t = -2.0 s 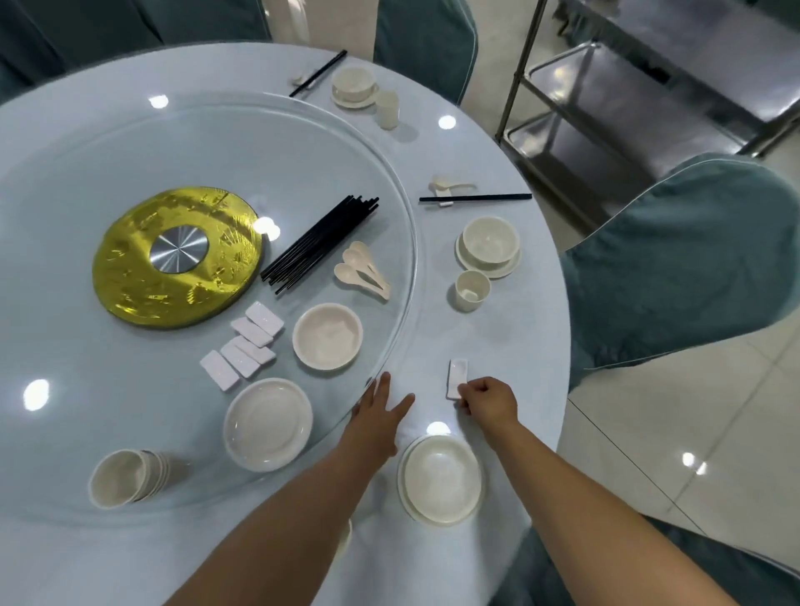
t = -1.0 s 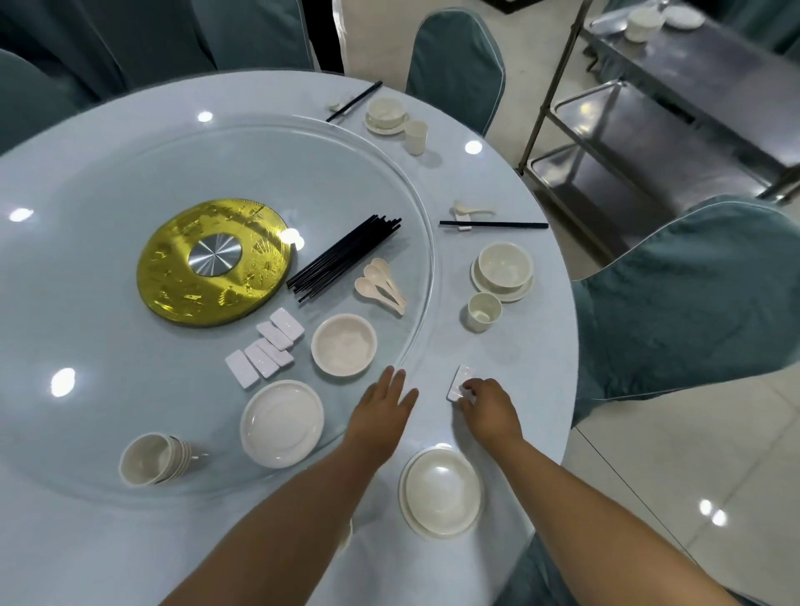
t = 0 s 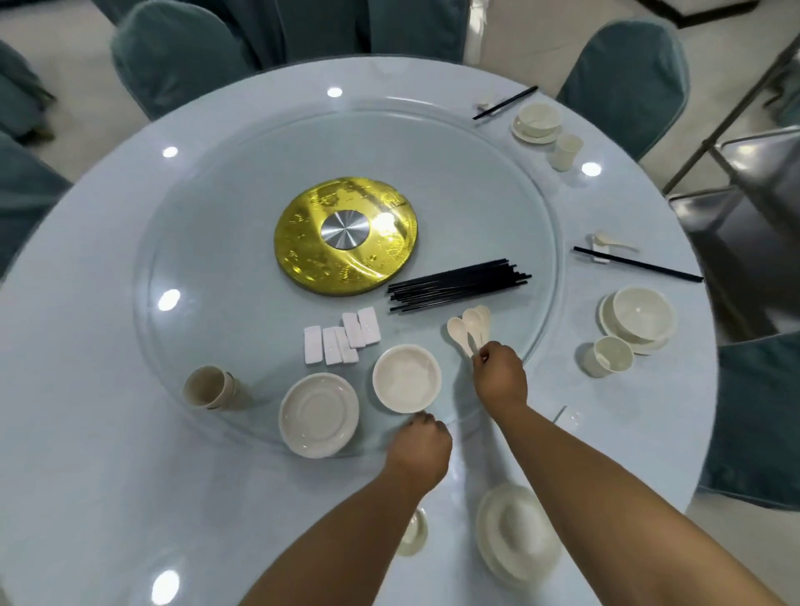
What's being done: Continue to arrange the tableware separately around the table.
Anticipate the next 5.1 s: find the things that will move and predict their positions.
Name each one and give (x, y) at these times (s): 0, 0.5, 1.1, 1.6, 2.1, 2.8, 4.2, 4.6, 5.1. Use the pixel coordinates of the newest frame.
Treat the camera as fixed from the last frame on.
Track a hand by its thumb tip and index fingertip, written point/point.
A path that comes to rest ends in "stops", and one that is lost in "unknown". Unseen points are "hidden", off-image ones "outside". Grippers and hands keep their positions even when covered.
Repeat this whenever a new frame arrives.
white soup spoon: (475, 329) (450, 347) (439, 353) (568, 402) (571, 416) (575, 420) stops
white soup spoon: (460, 335) (460, 335) (396, 376) (276, 404) stops
pair of black chopsticks: hidden hidden hidden hidden hidden hidden (353, 355) (342, 380) (404, 418)
left hand: (427, 438)/(430, 430) (414, 442)/(413, 408) (410, 415)/(415, 403) (477, 409)/(473, 389) (460, 414)/(462, 381) (441, 428)/(447, 392) (330, 457)/(344, 421) (361, 400)/(369, 410) (408, 433)/(411, 430)
right hand: (481, 354)/(481, 362) (455, 371)/(457, 376) (456, 380)/(457, 392) (595, 431)/(595, 444) (607, 439)/(602, 445) (548, 399)/(545, 399) (410, 399)/(404, 398) (416, 417)/(420, 433) (459, 492)/(455, 500)

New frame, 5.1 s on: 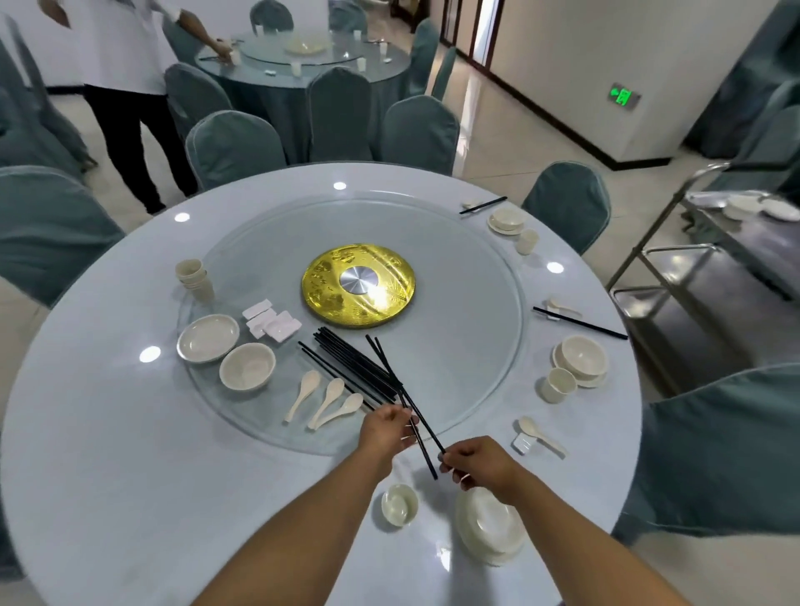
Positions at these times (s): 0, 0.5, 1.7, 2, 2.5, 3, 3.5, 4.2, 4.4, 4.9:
pair of black chopsticks: (406, 402) (468, 363) (431, 453) (434, 420) (424, 408) (417, 404) (436, 399) (501, 411) (518, 425) (541, 470)
left hand: (409, 414)/(411, 413) (381, 399)/(384, 400) (429, 456)/(428, 464) (433, 426)/(438, 430) (424, 412)/(426, 413) (418, 412)/(422, 411) (445, 407)/(443, 405) (529, 434)/(529, 435) (540, 439)/(539, 444) (446, 426)/(454, 407)
right hand: (446, 459)/(442, 466) (523, 413)/(515, 416) (488, 405)/(480, 410) (461, 424)/(456, 434) (427, 467)/(425, 472) (422, 456)/(421, 464) (454, 450)/(459, 456) (541, 461)/(537, 459) (558, 468)/(557, 475) (598, 517)/(591, 516)

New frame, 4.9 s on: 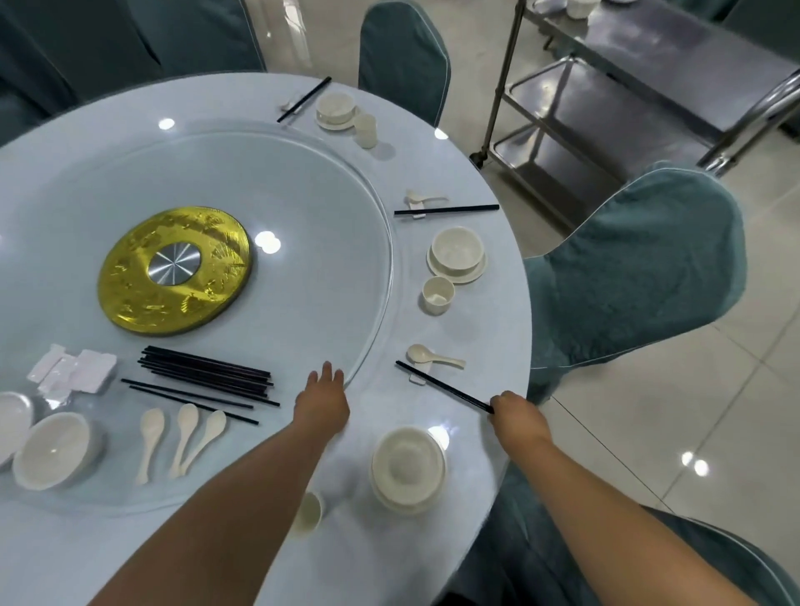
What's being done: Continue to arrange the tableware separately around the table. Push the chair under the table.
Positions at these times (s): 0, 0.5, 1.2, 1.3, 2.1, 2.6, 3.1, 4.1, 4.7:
pair of black chopsticks: (446, 387) (445, 386) (462, 392) stops
small white cup: (308, 512) (308, 512) (308, 512) (305, 512) (329, 510) stops
left hand: (331, 397)/(337, 368) (331, 397)/(335, 365) (298, 469)/(305, 459) (292, 482)/(299, 472) unknown
right hand: (504, 413)/(499, 413) (502, 411)/(493, 400) (445, 437)/(449, 436) (444, 444)/(450, 446) (463, 515)/(462, 530) outside outside outside outside

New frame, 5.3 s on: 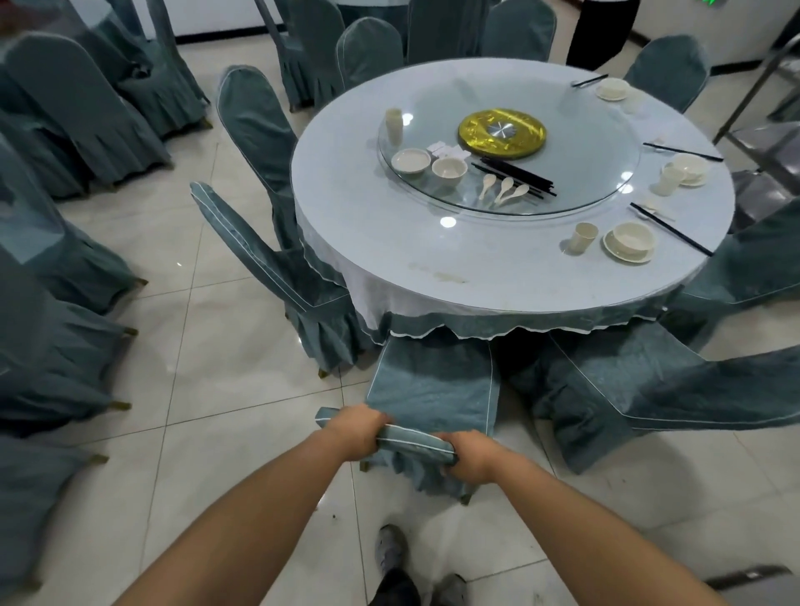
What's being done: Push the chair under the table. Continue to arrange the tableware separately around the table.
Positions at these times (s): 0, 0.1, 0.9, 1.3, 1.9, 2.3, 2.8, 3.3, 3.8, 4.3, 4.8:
chair with teal cover: (419, 412) (421, 410) (452, 434) stops
small white cup: (394, 119) (394, 119) (394, 119) (394, 119) (394, 119) (394, 119) (396, 114) (399, 117) (401, 94) (430, 153) (431, 210)
left hand: (377, 442)/(389, 436) (383, 453)/(392, 437) (246, 312)/(241, 319) (266, 247)/(248, 256) (324, 182)/(322, 189) (371, 131)/(369, 136) (398, 116)/(393, 108) (399, 120)/(397, 110) (403, 101)/(400, 89) (427, 162)/(434, 148) (425, 217)/(436, 205)
right hand: (443, 470)/(425, 452) (424, 475)/(422, 460) (312, 324)/(311, 336) (315, 269)/(313, 273) (376, 204)/(379, 210) (414, 175)/(413, 177) (431, 147)/(428, 151) (438, 148)/(434, 148) (441, 141)/(437, 145) (458, 181)/(454, 183) (465, 228)/(461, 228)

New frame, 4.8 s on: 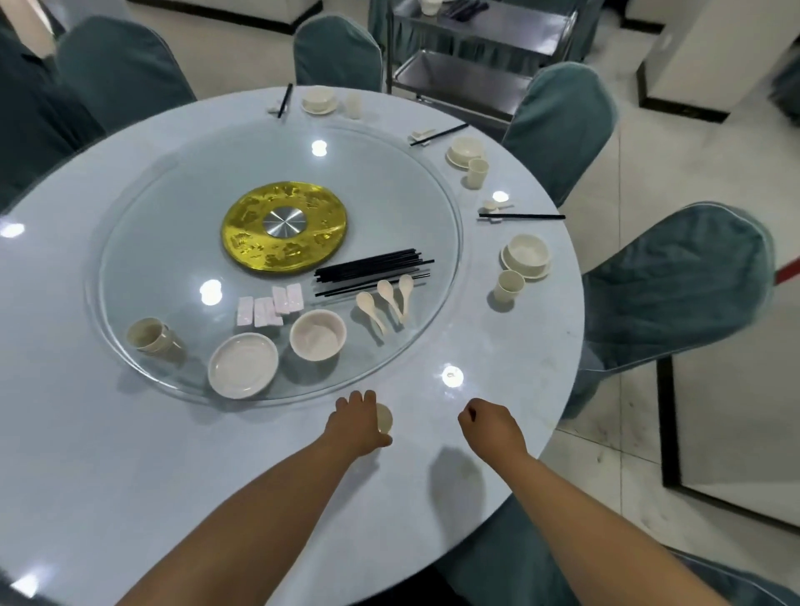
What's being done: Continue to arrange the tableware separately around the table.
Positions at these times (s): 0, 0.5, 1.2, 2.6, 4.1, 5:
small white plate: (242, 365) (242, 365) (242, 362) (223, 364) (449, 411) (424, 424)
left hand: (393, 439)/(369, 401) (397, 444)/(367, 400) (236, 373)/(224, 369) (179, 384)/(185, 385) (420, 381)/(418, 387) (286, 328)/(288, 335)
right hand: (472, 415)/(481, 426) (460, 417)/(468, 428) (336, 358)/(343, 367) (327, 343)/(330, 355) (478, 445)/(471, 452) (368, 335)/(371, 343)

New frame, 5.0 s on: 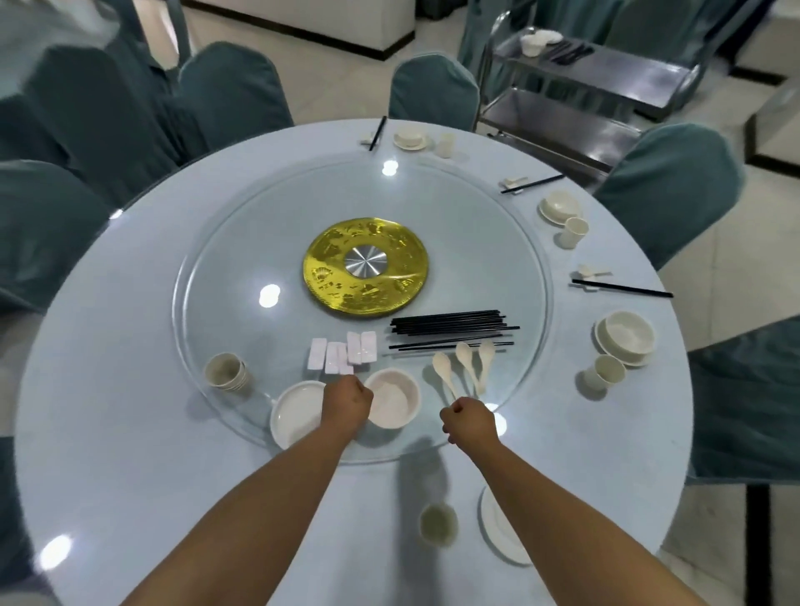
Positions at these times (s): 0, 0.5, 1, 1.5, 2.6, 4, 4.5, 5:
small white bowl: (391, 399) (390, 398) (387, 396) (392, 398) (387, 392) (536, 522) (534, 521) (525, 528)
left hand: (363, 391)/(363, 398) (348, 384)/(354, 399) (346, 384)/(352, 398) (352, 386)/(357, 400) (353, 374)/(354, 395) (509, 487)/(509, 500) (499, 484)/(502, 494) (429, 423)/(432, 432)
right hand: (449, 415)/(450, 424) (430, 400)/(421, 395) (422, 404)/(415, 404) (431, 402)/(418, 406) (429, 386)/(416, 389) (572, 555)/(566, 551) (579, 551)/(567, 556) (527, 448)/(515, 435)

